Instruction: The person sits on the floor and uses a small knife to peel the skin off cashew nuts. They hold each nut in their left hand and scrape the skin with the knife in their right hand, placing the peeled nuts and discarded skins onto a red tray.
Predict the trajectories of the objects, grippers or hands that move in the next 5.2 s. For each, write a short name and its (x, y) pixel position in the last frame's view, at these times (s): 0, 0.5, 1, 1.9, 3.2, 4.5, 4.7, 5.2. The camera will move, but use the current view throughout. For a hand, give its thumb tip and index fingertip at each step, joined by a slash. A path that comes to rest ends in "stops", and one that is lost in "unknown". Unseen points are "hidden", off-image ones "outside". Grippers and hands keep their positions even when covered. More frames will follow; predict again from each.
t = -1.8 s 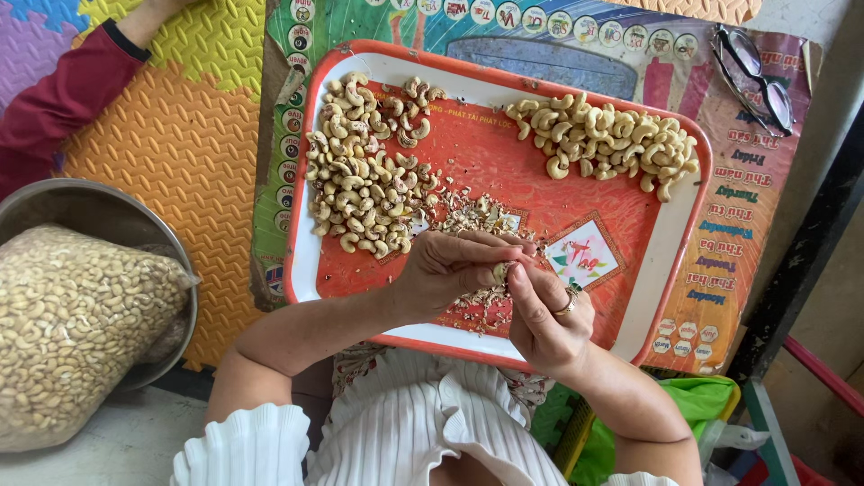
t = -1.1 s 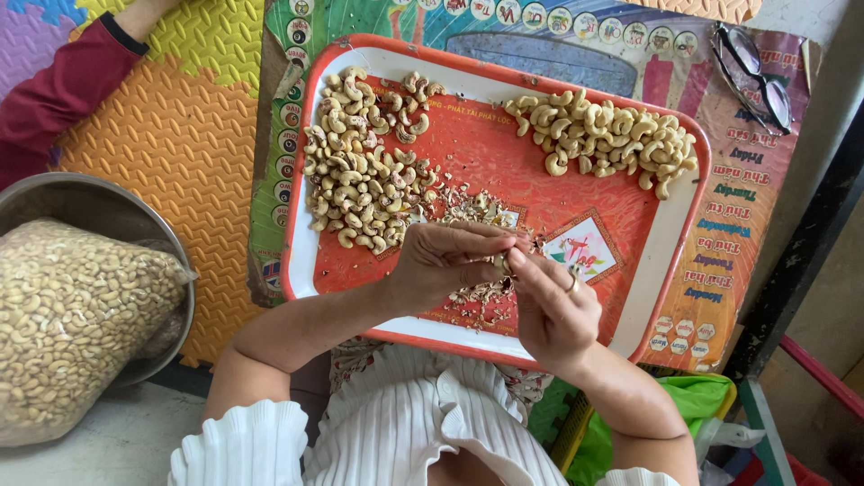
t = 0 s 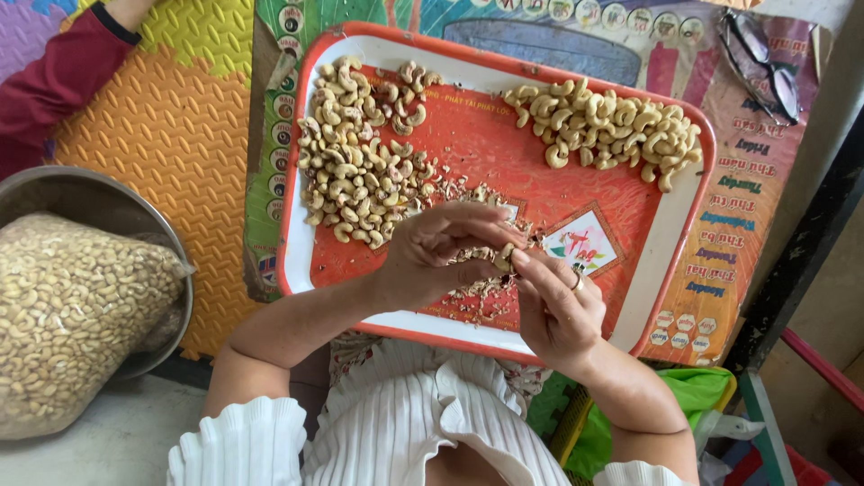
small black-handled knife: (514, 277) (518, 273) (521, 268) (517, 264) (551, 269) (530, 271) (530, 270) (517, 257)
cashew nut: (505, 257) (506, 261) (504, 246) (505, 245) (512, 236) (500, 237) stops
left hand: (496, 277)/(504, 215) (497, 276)/(507, 233) (491, 260)/(507, 229) (499, 264)/(508, 210) (499, 255)/(511, 203) (496, 249)/(513, 224) stops
right hand: (523, 276)/(511, 256) (524, 275)/(512, 252) (522, 275)/(523, 235) (519, 268)/(515, 238) (529, 251)/(524, 230) (508, 269)/(505, 230) (509, 269)/(508, 235) (511, 260)/(507, 232)

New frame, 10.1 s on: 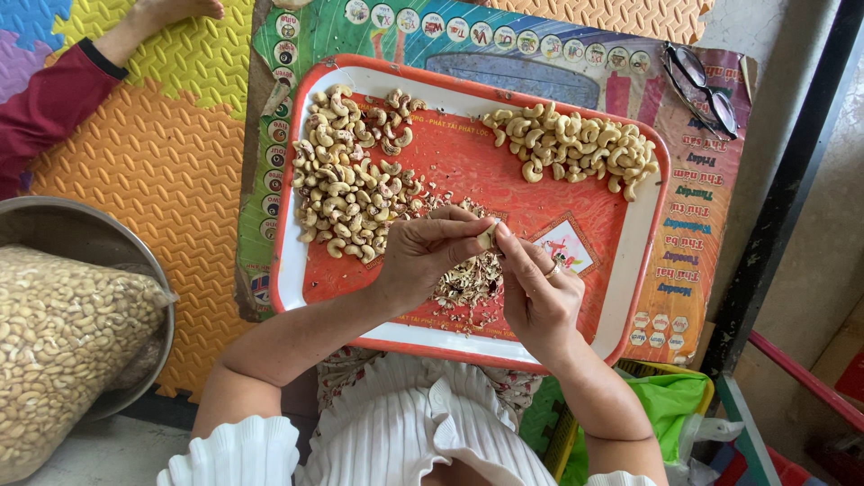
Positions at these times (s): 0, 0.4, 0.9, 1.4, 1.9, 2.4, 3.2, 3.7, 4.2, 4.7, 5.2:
small black-handled knife: (499, 252) (523, 246) (516, 255) (508, 267) (504, 263) (502, 260) (522, 298) (526, 302) (525, 363) (538, 410) (633, 189)
cashew nut: (486, 238) (494, 235) (485, 227) (490, 239) (493, 239) (496, 242) (503, 265) (482, 312) (472, 389) (491, 382) hidden
left hand: (485, 245)/(488, 221) (486, 245)/(495, 221) (471, 238)/(483, 215) (477, 241)/(493, 224) (482, 245)/(494, 226) (483, 246)/(495, 230) (492, 267)/(503, 252) (464, 315)/(484, 299) (456, 397)/(472, 368) (481, 396)/(493, 399) (462, 305)/(470, 295)
right hand: (507, 257)/(497, 234) (525, 259)/(521, 224) (522, 266)/(519, 227) (505, 271)/(501, 238) (507, 266)/(500, 237) (509, 264)/(502, 239) (514, 296)/(515, 259) (530, 312)/(527, 278) (513, 358)/(505, 328) (487, 381)/(489, 376) (626, 168)/(628, 163)

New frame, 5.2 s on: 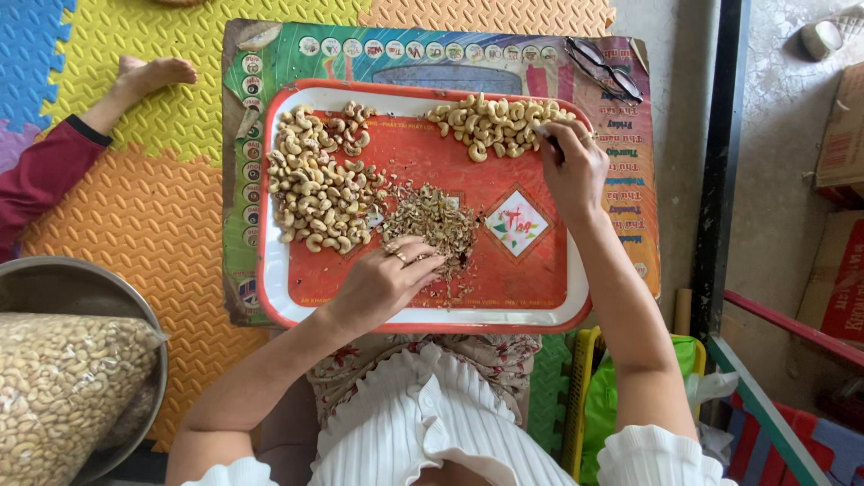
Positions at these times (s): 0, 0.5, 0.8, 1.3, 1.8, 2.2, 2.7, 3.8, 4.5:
small black-handled knife: (555, 149) (535, 132) (513, 206) (497, 215) (464, 196) (456, 189) (474, 207) (447, 209) hidden
cashew nut: hidden hidden hidden hidden (424, 178) (432, 181) (430, 193) (428, 195) (432, 206)
left hand: (432, 275)/(437, 264) (371, 218)/(379, 215) (318, 138)/(329, 153) (363, 130)/(373, 110) (424, 195)/(431, 158) (431, 201)/(439, 165) (431, 211)/(438, 177) (425, 213)/(429, 180) (431, 223)/(429, 189)
right hand: (545, 133)/(545, 127) (525, 125)/(528, 117) (499, 204)/(497, 169) (481, 226)/(477, 174) (470, 208)/(458, 166) (456, 195)/(429, 163) (483, 212)/(460, 184) (457, 215)/(432, 189) (448, 208)/(427, 190)

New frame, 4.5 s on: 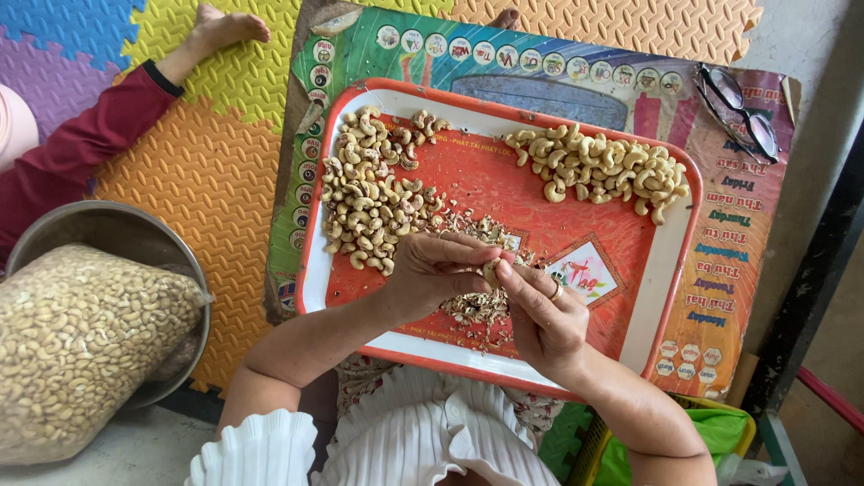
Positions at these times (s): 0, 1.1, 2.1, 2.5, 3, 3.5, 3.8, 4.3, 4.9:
cashew nut: (493, 271) (496, 265) (497, 262) (496, 256) (498, 254) (499, 260) (493, 250) (494, 257) (489, 235)
left hand: (488, 289)/(494, 252) (501, 286)/(500, 251) (490, 278)/(495, 235) (494, 278)/(492, 218) (495, 275)/(489, 213) (496, 276)/(494, 217) (483, 262)/(490, 229) (489, 269)/(493, 241) (475, 248)/(483, 219)
right hand: (512, 284)/(492, 265) (520, 281)/(500, 258) (520, 278)/(503, 251) (521, 283)/(506, 254) (525, 290)/(511, 254) (528, 285)/(512, 257) (530, 286)/(519, 253) (514, 278)/(502, 240) (529, 274)/(514, 240)

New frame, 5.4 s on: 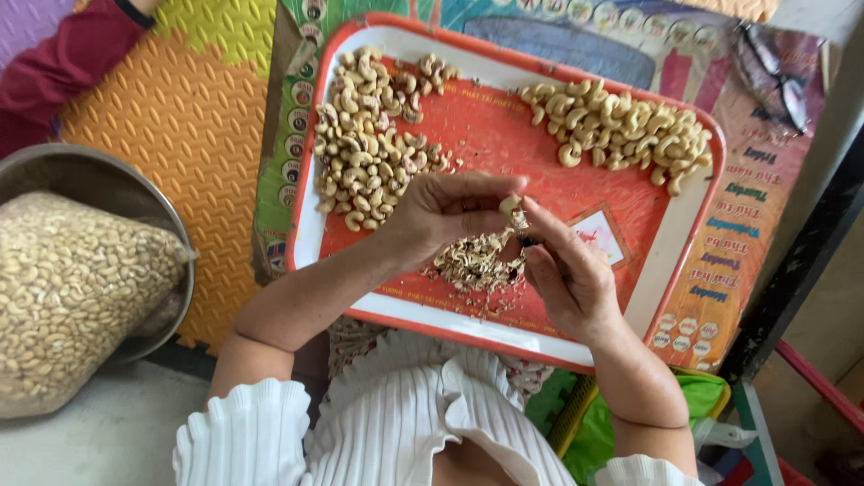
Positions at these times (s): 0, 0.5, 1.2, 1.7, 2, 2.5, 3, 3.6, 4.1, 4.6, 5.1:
cashew nut: (512, 208) (509, 216) (507, 221) (515, 217) (507, 216) (510, 226) (510, 223) (511, 227) (512, 230) (505, 224) (505, 223)
left hand: (502, 225)/(515, 185) (500, 234)/(512, 198) (504, 239)/(516, 201) (514, 246)/(519, 205) (497, 244)/(508, 200) (501, 245)/(511, 214) (504, 246)/(514, 206) (502, 248)/(515, 207) (500, 250)/(517, 210) (499, 248)/(511, 209) (494, 244)/(506, 204)
right hand: (530, 248)/(524, 199) (534, 257)/(523, 211) (533, 245)/(520, 211) (542, 240)/(517, 209) (555, 249)/(544, 208) (526, 260)/(515, 221) (527, 250)/(516, 212) (540, 249)/(515, 224) (545, 247)/(529, 222) (525, 259)/(512, 224) (532, 261)/(519, 225)

